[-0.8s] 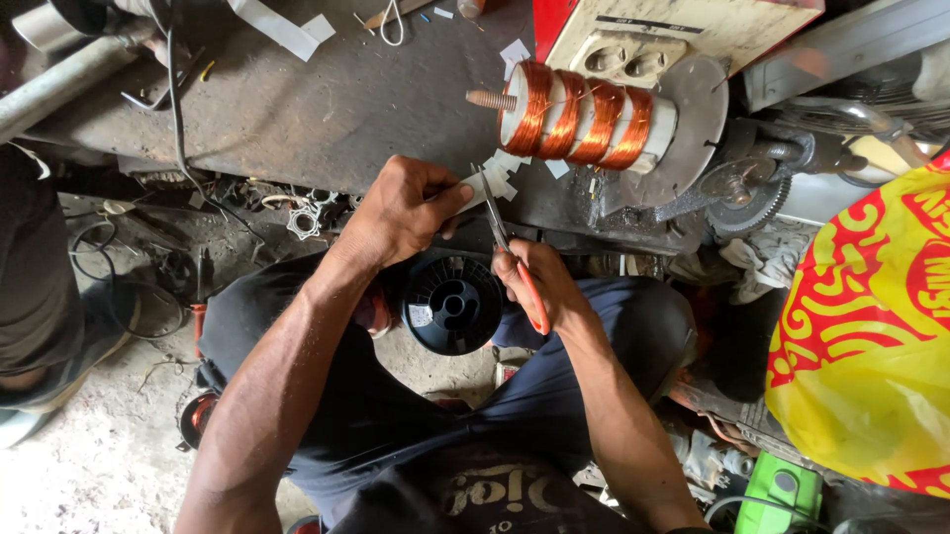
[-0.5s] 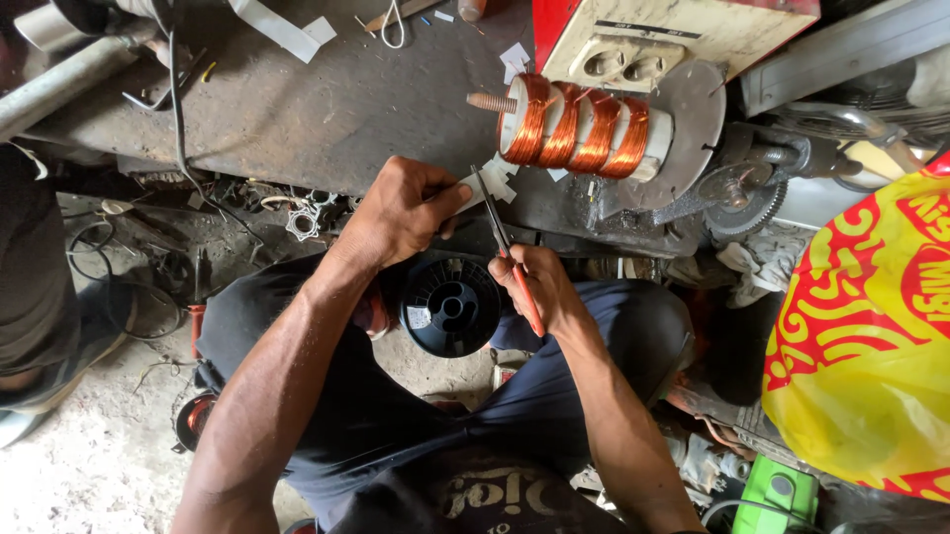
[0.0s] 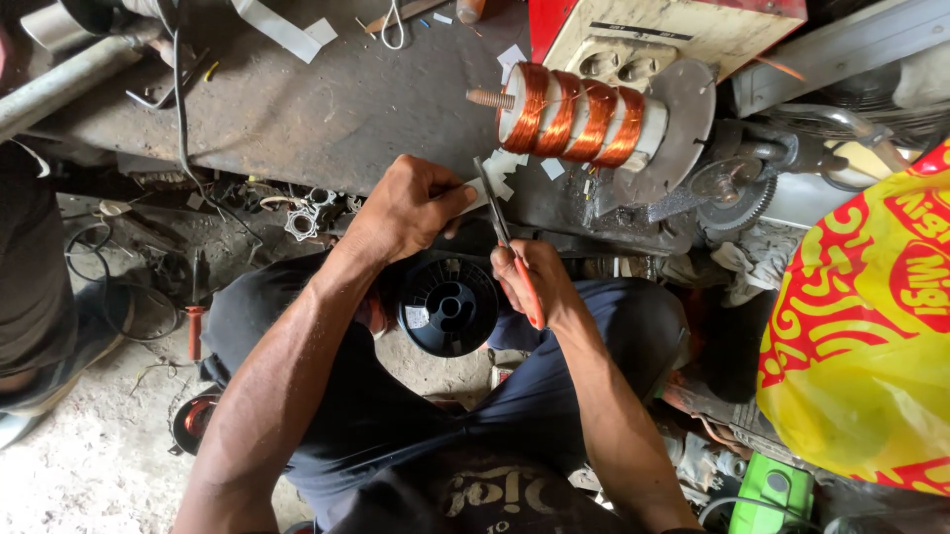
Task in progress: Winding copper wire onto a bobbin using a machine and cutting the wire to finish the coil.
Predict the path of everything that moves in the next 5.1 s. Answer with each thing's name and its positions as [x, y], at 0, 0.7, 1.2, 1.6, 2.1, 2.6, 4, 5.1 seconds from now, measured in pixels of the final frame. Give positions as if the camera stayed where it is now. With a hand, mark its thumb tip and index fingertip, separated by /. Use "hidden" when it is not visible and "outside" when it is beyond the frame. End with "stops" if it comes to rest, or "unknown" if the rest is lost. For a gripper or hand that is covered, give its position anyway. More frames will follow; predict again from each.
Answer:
red-handled scissors: [506, 249] [508, 312] [215, 434] [251, 462] [292, 473] stops
copper wire coils: [574, 119] [574, 119] [574, 119] [574, 119] [343, 192] [333, 378] [421, 448] [411, 450]
white bobbin tube: [583, 119] [583, 119] [583, 119] [583, 119] [347, 184] [324, 359] [431, 439] [444, 406]
left hand: [465, 193]/[461, 218] outside [202, 438]/[238, 413] [242, 462]/[258, 463] [223, 395]/[211, 389] [281, 309]/[370, 285] [462, 462]/[463, 438] [457, 450]/[457, 444]
right hand: [495, 253]/[500, 282] [483, 347]/[491, 315] [323, 476]/[286, 444] [546, 185]/[544, 116] [425, 170]/[375, 122] [353, 383]/[349, 289] [460, 448]/[454, 439] [466, 342]/[457, 345]

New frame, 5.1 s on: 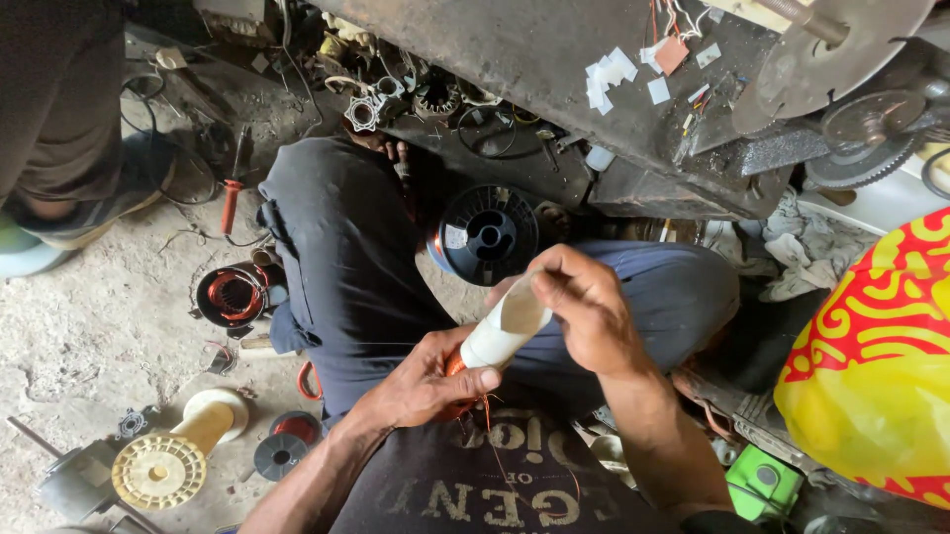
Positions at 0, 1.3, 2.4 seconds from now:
copper wire coils: [457, 365] [459, 369] [459, 387]
white bobbin tube: [505, 326] [545, 312] [538, 177]
left hand: [496, 379]/[493, 376] [494, 386]/[488, 390] [479, 371]/[496, 374]
right hand: [530, 274]/[519, 276] [633, 228]/[612, 233] [547, 151]/[568, 132]

